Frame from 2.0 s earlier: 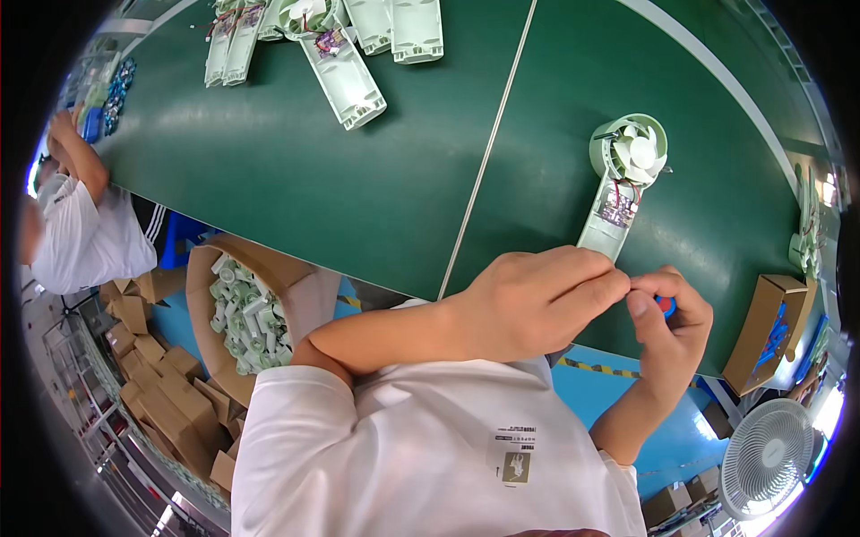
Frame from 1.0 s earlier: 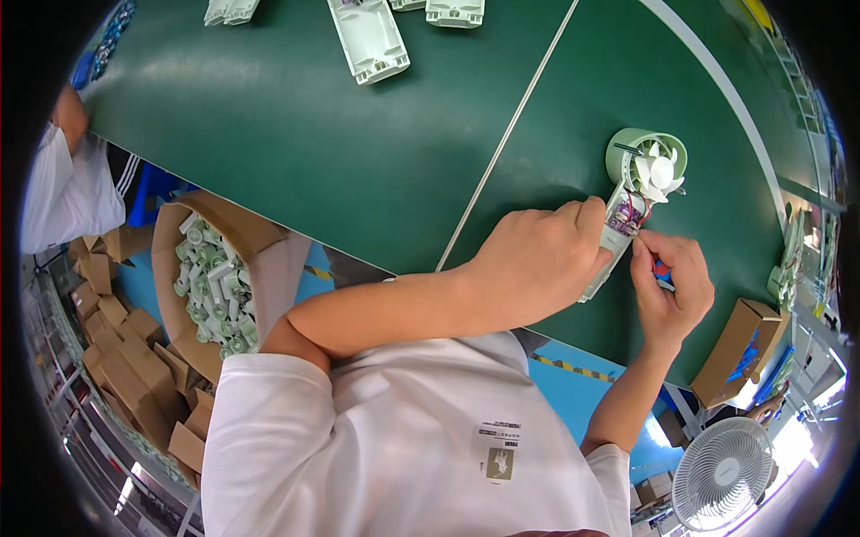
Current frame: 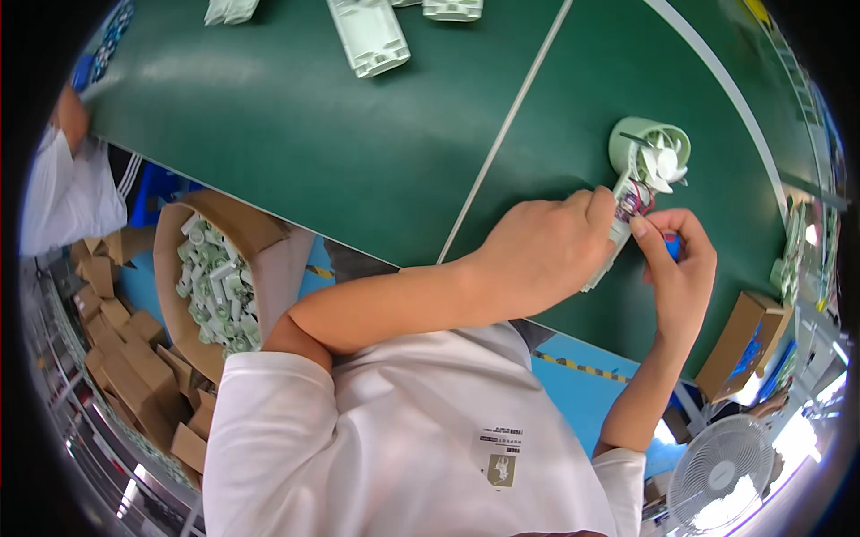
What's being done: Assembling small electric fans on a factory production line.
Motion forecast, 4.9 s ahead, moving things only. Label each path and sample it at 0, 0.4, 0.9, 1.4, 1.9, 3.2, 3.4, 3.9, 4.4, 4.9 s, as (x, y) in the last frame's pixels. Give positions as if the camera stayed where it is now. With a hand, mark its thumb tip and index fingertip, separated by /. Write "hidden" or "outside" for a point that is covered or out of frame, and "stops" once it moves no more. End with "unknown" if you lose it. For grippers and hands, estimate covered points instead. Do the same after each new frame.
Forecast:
pale green open fan assembly: (636, 196) (625, 202) (624, 198) (624, 201) (616, 199) (639, 18) outside outside stops
blue cylindrical battery: (672, 246) (644, 281) (607, 263) (600, 256) (610, 252) (698, 46) outside hidden hidden hidden
pale green open fan assembly: hidden hidden hidden hidden hidden hidden (813, 253) (782, 245) (683, 248) (638, 247)
left hand: (603, 248)/(596, 209) (582, 308)/(607, 226) (577, 300)/(602, 224) (576, 300)/(598, 223) (633, 201)/(602, 205) (659, 14)/(640, 20) outside unknown
right hand: (638, 222)/(648, 222) (639, 258)/(640, 237) (615, 252)/(630, 228) (603, 240)/(645, 207) (601, 242)/(623, 213) (675, 178)/(673, 168) (729, 182)/(735, 176) (767, 261)/(772, 279) (662, 253)/(679, 205) (614, 283)/(608, 281)

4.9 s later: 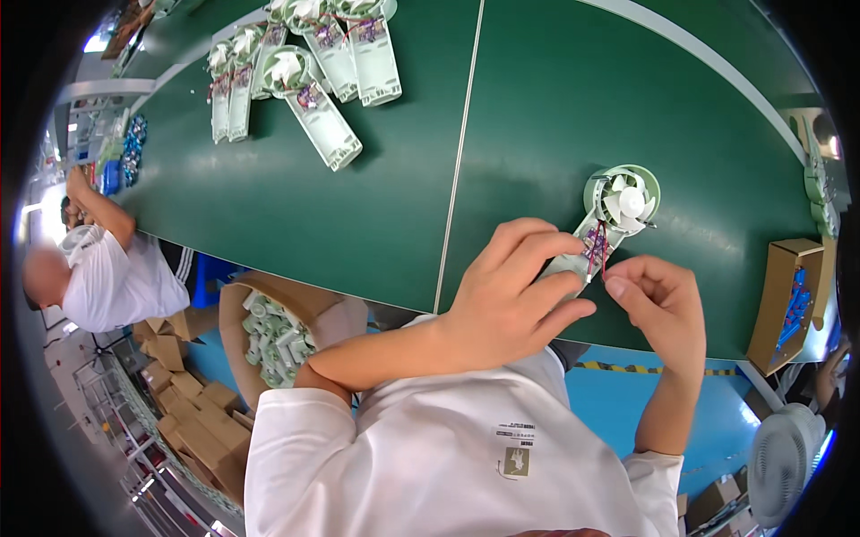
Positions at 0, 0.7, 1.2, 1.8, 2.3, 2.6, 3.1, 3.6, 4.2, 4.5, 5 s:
left hand: (579, 308)/(572, 287) (590, 287)/(587, 274) (593, 281)/(589, 267) (588, 278)/(573, 260) (591, 275)/(570, 267) (580, 276)/(563, 256) (571, 281)/(559, 245) (599, 278)/(588, 253) (600, 274)/(588, 263) (605, 286)/(593, 266) (596, 273)/(569, 241)
right hand: (614, 278)/(610, 278) (609, 275)/(604, 266) (615, 276)/(613, 272) (633, 250)/(634, 249) (633, 255)/(636, 254) (604, 248)/(609, 250) (607, 244)/(597, 239) (617, 261)/(605, 261) (621, 256)/(615, 248) (622, 262)/(615, 252) (623, 243)/(619, 250)

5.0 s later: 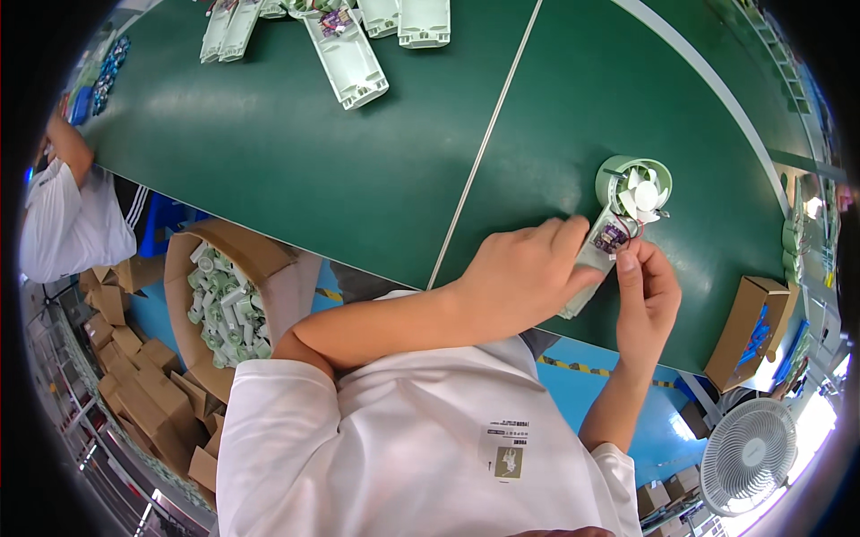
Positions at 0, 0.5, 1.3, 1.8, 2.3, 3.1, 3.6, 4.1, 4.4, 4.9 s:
pale green open fan assembly: (617, 231) (618, 227) (618, 227) (620, 225) (617, 220) (614, 227) (619, 225) (614, 228) (611, 198) (618, 208)
left hand: (596, 273)/(576, 237) (591, 262)/(572, 250) (590, 265)/(573, 256) (595, 264)/(581, 248) (594, 255)/(583, 238) (591, 267)/(572, 256) (590, 268)/(577, 251) (587, 271)/(573, 254) (576, 244)/(570, 214) (535, 250)/(534, 203)
right hand: (625, 250)/(617, 255) (629, 236)/(632, 238) (626, 242)/(630, 241) (632, 241)/(634, 241) (626, 230)/(628, 223) (623, 240)/(626, 243) (627, 241)/(628, 242) (616, 246)/(621, 245) (592, 216)/(599, 210) (765, 338)/(767, 350)

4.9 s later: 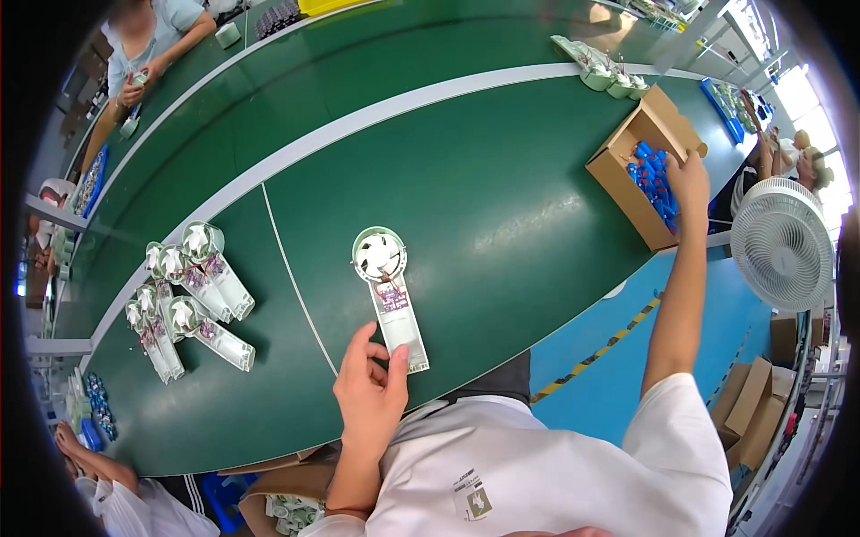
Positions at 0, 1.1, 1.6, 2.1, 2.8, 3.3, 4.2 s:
pale green open fan assembly: (391, 294) (391, 294) (391, 294) (398, 290) (400, 280) stops
blue cylindrical battery: hidden (478, 321) (473, 317) (469, 279) (470, 282) (473, 284) hidden
left hand: (403, 350)/(375, 328) (434, 351)/(422, 330) (431, 343)/(419, 336) (438, 320)/(379, 290) (438, 319)/(385, 285) (441, 317)/(391, 285) (441, 315)/(399, 286)
right hand: (667, 152)/(682, 153) (451, 331)/(440, 325) (449, 333)/(444, 330) (442, 284)/(436, 278) (443, 281)/(432, 276) (446, 277)/(431, 276) (447, 295)/(427, 282)

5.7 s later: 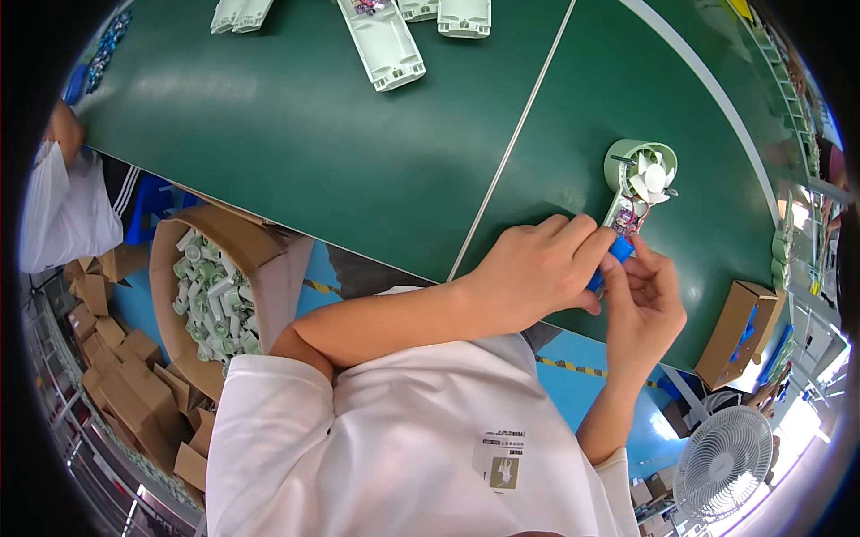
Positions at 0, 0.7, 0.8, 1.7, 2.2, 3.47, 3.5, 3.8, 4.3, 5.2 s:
pale green open fan assembly: (626, 215) (632, 214) (631, 213) (603, 208) (583, 101) outside stops
blue cylindrical battery: (610, 262) (614, 266) (610, 265) (585, 257) (566, 134) outside stops
bunch of pale green fan assemblies: hidden hidden hidden hidden hidden (793, 196) (793, 196) (793, 196) (793, 196) (758, 171)
pale green open fan assembly: hidden hidden hidden hidden hidden (797, 244) (797, 244) (797, 244) (795, 241) (762, 223)
left hand: (587, 305)/(605, 234) (581, 309)/(611, 234) (580, 309)/(608, 234) (620, 231)/(589, 211) (642, 96)/(617, 108) (648, 18)/outside (655, 41)/(639, 19) (726, 164)/(733, 121) (735, 192)/(755, 160) (733, 200)/(751, 187)
right hand: (606, 258)/(630, 239) (612, 257)/(634, 240) (606, 259)/(629, 240) (578, 258)/(610, 219) (676, 235)/(699, 212) (731, 266)/(736, 261) (730, 264)/(735, 259) (750, 246)/(753, 246) (771, 235)/(772, 237) (762, 225)/(769, 215)

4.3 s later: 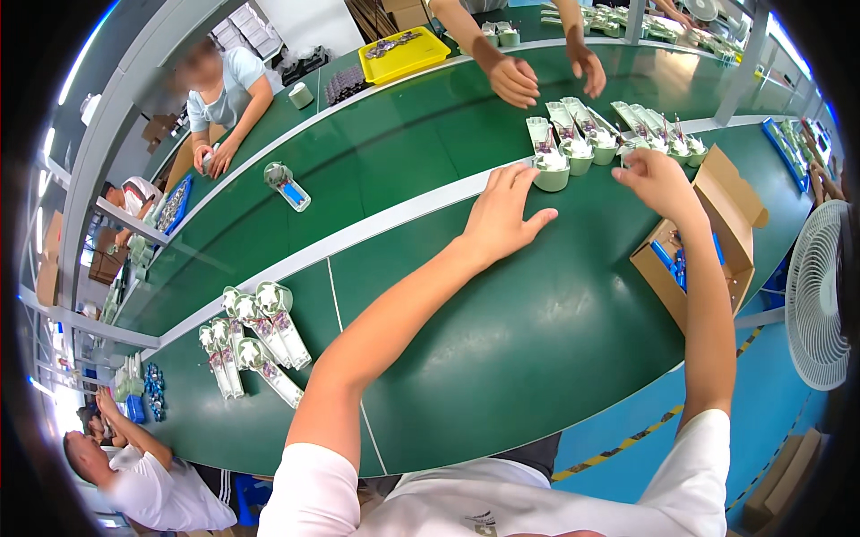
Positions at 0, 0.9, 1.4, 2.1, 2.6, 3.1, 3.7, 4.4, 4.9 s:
bunch of pale green fan assemblies: (571, 140) (549, 170) (403, 270) (385, 327) (343, 312) (295, 317) (272, 334) stops
pale green open fan assembly: (632, 142) (617, 171) (507, 292) (357, 248) (357, 252) (347, 268) (315, 284) stops
bunch of pale green fan assemblies: hidden hidden hidden hidden hidden hidden (562, 141) (586, 143) (588, 144)
left hand: (552, 215)/(535, 173) (573, 209)/(572, 177) (371, 296)/(394, 292) (406, 359)/(411, 346) (286, 326)/(275, 305) (272, 331)/(245, 297) (243, 353)/(213, 327) (396, 402)/(372, 369) (397, 397)/(372, 366)
right hand: (618, 177)/(627, 169) (620, 170)/(618, 152) (536, 307)/(526, 281) (395, 277)/(375, 238) (338, 291)/(352, 233) (306, 299)/(331, 250) (329, 374)/(333, 325) (574, 141)/(629, 121) (569, 146)/(595, 119)

